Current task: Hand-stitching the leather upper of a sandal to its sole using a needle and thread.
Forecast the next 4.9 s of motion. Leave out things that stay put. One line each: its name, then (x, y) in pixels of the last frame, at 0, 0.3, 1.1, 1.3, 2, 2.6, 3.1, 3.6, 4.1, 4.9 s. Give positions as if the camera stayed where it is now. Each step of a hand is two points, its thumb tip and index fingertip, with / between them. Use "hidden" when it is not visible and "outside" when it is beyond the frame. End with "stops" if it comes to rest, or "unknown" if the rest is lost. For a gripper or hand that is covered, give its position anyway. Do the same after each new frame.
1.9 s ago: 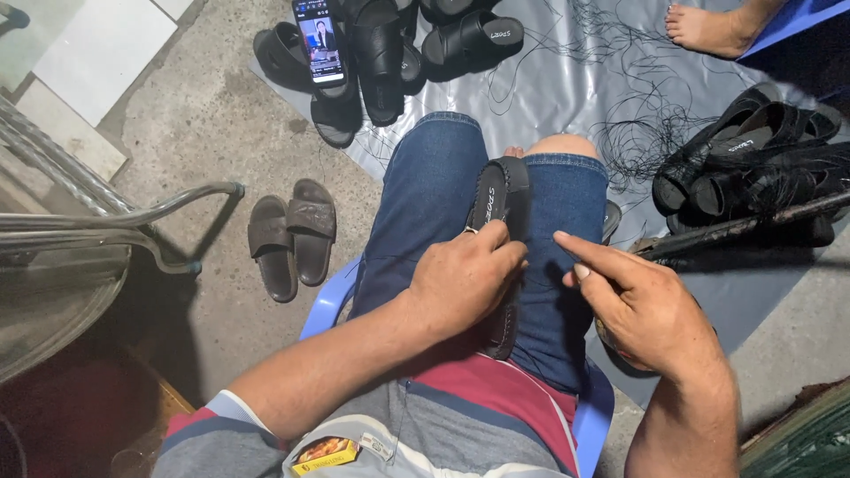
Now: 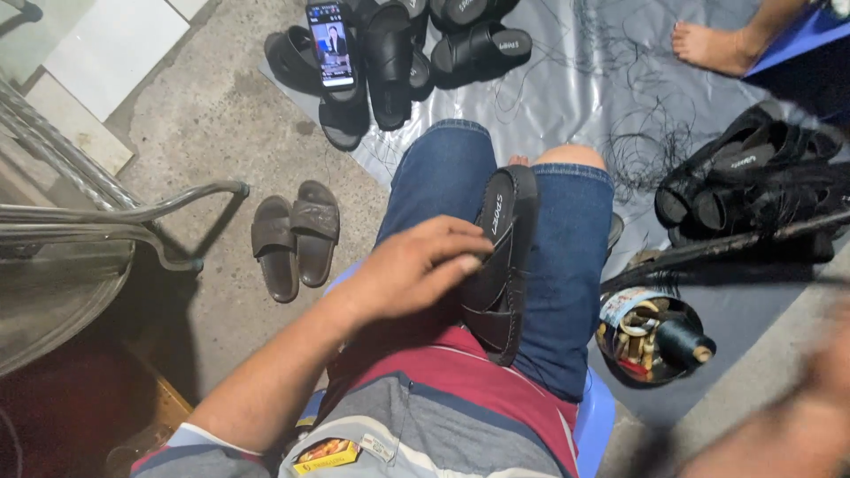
brass-handled stitching awl: hidden hidden (562, 273) (568, 274) (525, 265) (517, 260) hidden hidden hidden hidden
left hand: (471, 264)/(488, 251) (450, 265)/(458, 255) (479, 250)/(497, 236) (476, 249)/(488, 232) (490, 280)/(494, 250) (484, 270)/(485, 261) (484, 268)/(485, 261) (507, 287)/(502, 273) (509, 300)/(514, 276) (502, 308)/(516, 277)
right hand: (772, 269)/(768, 238) (535, 280)/(532, 267) (529, 256)/(523, 248) (536, 260)/(528, 251) (546, 285)/(522, 260) (551, 272)/(516, 256) (553, 270)/(516, 254) (550, 280)/(521, 269) (545, 285)/(526, 264) (540, 275)/(524, 264)

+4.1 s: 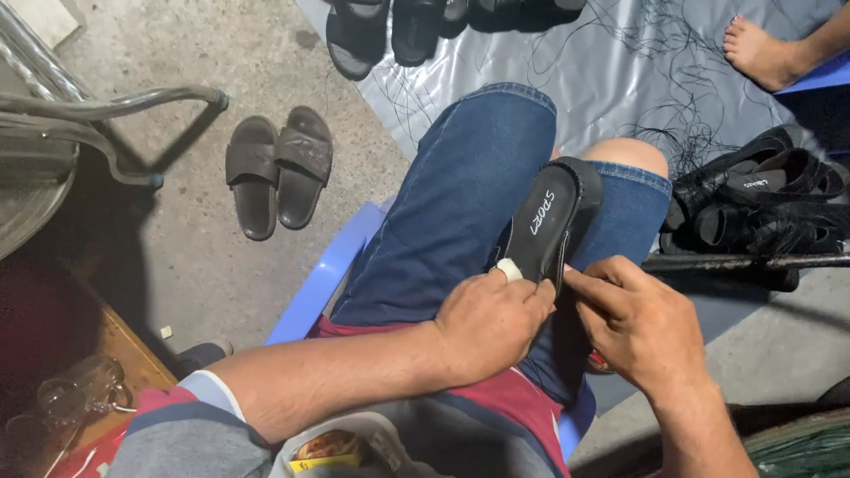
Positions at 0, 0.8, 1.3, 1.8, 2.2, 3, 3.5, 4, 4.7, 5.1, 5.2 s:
black cross-strap sandal: (542, 252) (542, 252) (541, 266) (565, 263) (557, 264) (563, 277) stops
brass-handled stitching awl: hidden hidden hidden hidden hidden hidden hidden (607, 319) (625, 300) (632, 299) (633, 301)
black stitching thread: hidden hidden hidden (556, 259) hidden hidden hidden hidden (587, 282) (603, 281) (584, 278)
left hand: (539, 310)/(548, 284) (527, 316)/(549, 284) (506, 282)/(518, 267) (548, 264)/(553, 263) (538, 276)/(550, 260) (588, 311)/(597, 288) (575, 313)/(575, 301) (558, 315)/(561, 307) (517, 272)/(518, 262) (552, 238)/(566, 239) (545, 273)/(559, 246)
right hand: (580, 300)/(565, 275) (580, 290)/(566, 275) (572, 298)/(563, 275) (585, 298)/(571, 273) (577, 303)/(570, 273) (652, 337)/(622, 289) (596, 306)/(587, 306) (587, 314)/(582, 309) (594, 286)/(593, 277) (598, 282)/(598, 271) (600, 281)/(595, 273)

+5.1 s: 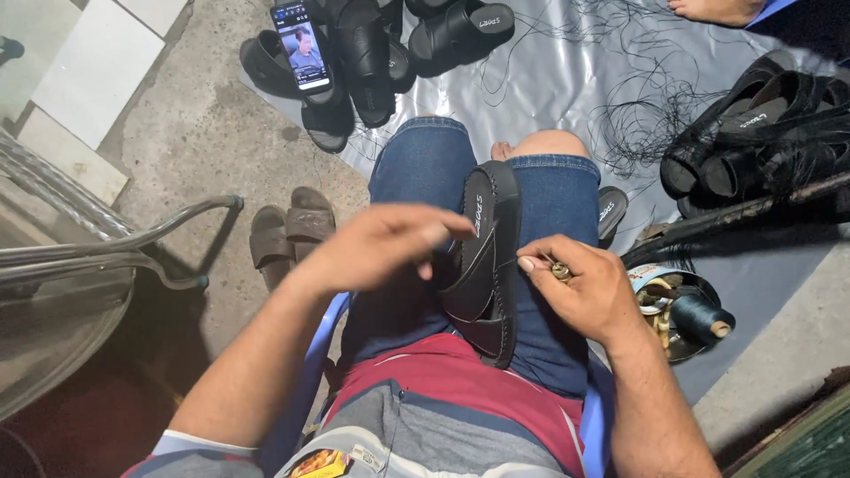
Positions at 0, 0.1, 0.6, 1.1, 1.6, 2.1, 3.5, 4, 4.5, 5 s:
brass-handled stitching awl: (559, 271) (561, 273) (569, 276) (500, 268) hidden hidden hidden hidden (584, 296) (564, 273)
left hand: (429, 237)/(450, 234) (461, 268)/(477, 242) (406, 233)/(416, 227) (475, 292)/(473, 241) (477, 282)/(461, 274) (487, 286)/(487, 283) (450, 268)/(488, 224) (524, 296)/(530, 247) (505, 266)/(518, 260) (485, 288)/(489, 275)
right hand: (525, 264)/(521, 254) (526, 263)/(519, 256) (532, 278)/(524, 251) (535, 284)/(498, 263) (537, 280)/(498, 261) (516, 294)/(502, 266) (550, 289)/(517, 259) (590, 295)/(540, 256) (542, 319)/(535, 229) (526, 258)/(541, 270)

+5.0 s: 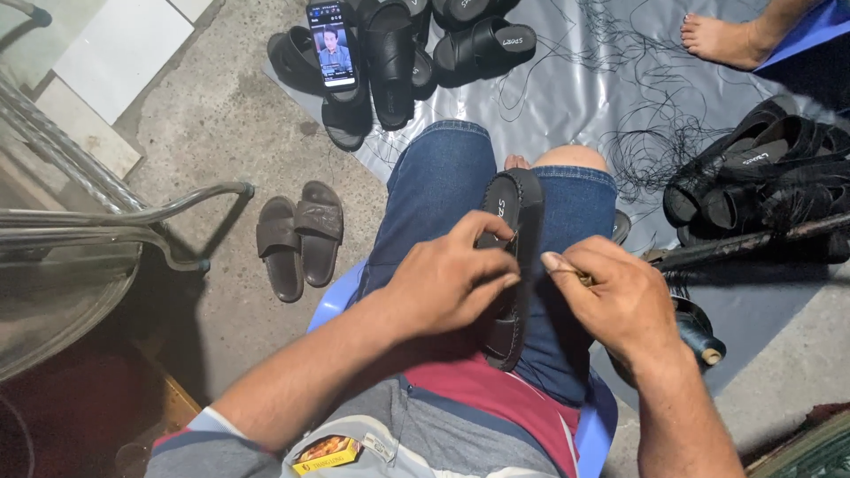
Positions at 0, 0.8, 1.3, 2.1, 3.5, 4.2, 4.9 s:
black cross-strap sandal: (507, 268) (501, 270) (503, 268) (502, 269) (501, 262) (504, 264) (496, 252)
brass-handled stitching awl: (582, 278) (571, 273) (565, 270) (571, 296) (516, 262) hidden hidden
left hand: (509, 283)/(513, 271) (470, 271)/(487, 249) (395, 192)/(409, 215) (453, 254)/(473, 245) (487, 273)/(488, 262) (494, 276)/(487, 270) (514, 293)/(504, 285)

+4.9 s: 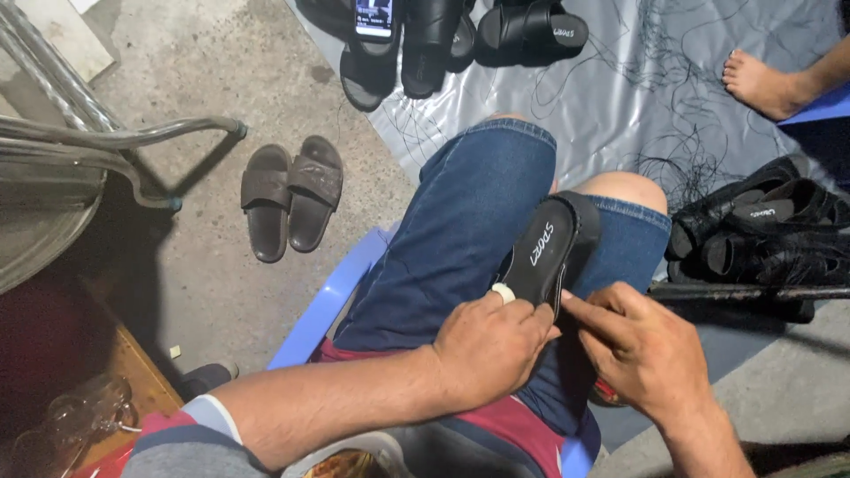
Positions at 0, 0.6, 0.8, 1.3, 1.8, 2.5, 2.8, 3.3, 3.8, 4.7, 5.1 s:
black cross-strap sandal: (542, 279) (543, 272) (544, 290) (544, 289) (556, 293) (579, 307) (562, 309) (564, 304) (577, 311) (559, 300) (555, 298)
brass-handled stitching awl: hidden hidden hidden hidden hidden hidden (622, 334) (574, 327) (594, 326) (636, 325) (659, 334)
left hand: (558, 330)/(543, 315) (557, 330)/(542, 314) (537, 323)/(528, 308) (486, 299)/(488, 306) (528, 293)/(541, 269) (596, 341)/(619, 287) (582, 318)/(580, 304) (552, 339)/(559, 330) (540, 319)/(576, 301) (546, 294)/(560, 272) (471, 220)/(480, 231)
right hand: (584, 320)/(563, 296) (574, 314)/(566, 295) (570, 321)/(560, 295) (580, 318)/(567, 294) (577, 322)/(568, 295) (660, 363)/(625, 310) (595, 329)/(595, 291) (568, 333)/(575, 324) (819, 358)/(831, 350) (601, 297)/(597, 285) (619, 329)/(621, 285)

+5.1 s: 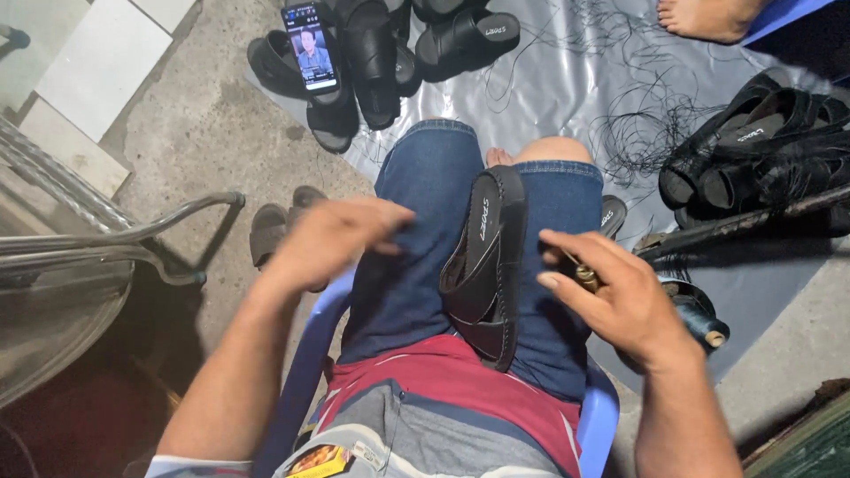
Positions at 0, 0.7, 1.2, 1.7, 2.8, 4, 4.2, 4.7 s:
brass-handled stitching awl: (584, 275) (505, 262) hidden hidden hidden (569, 256) (563, 266) (547, 292)
black stitching thread: hidden hidden hidden hidden hidden (517, 245) (508, 264) (500, 292)
left hand: (387, 216)/(405, 225) (483, 280)/(473, 272) (491, 278)/(487, 275) (454, 275)/(462, 266) (461, 267)/(506, 241) (503, 254)/(507, 243) (488, 276)/(494, 262) (483, 298)/(489, 286)
right hand: (549, 280)/(540, 239) (543, 276)/(505, 258) (524, 291)/(504, 257) (510, 282)/(500, 267) (587, 287)/(548, 242) (528, 251)/(521, 243) (523, 251)/(536, 267) (513, 304)/(515, 294)

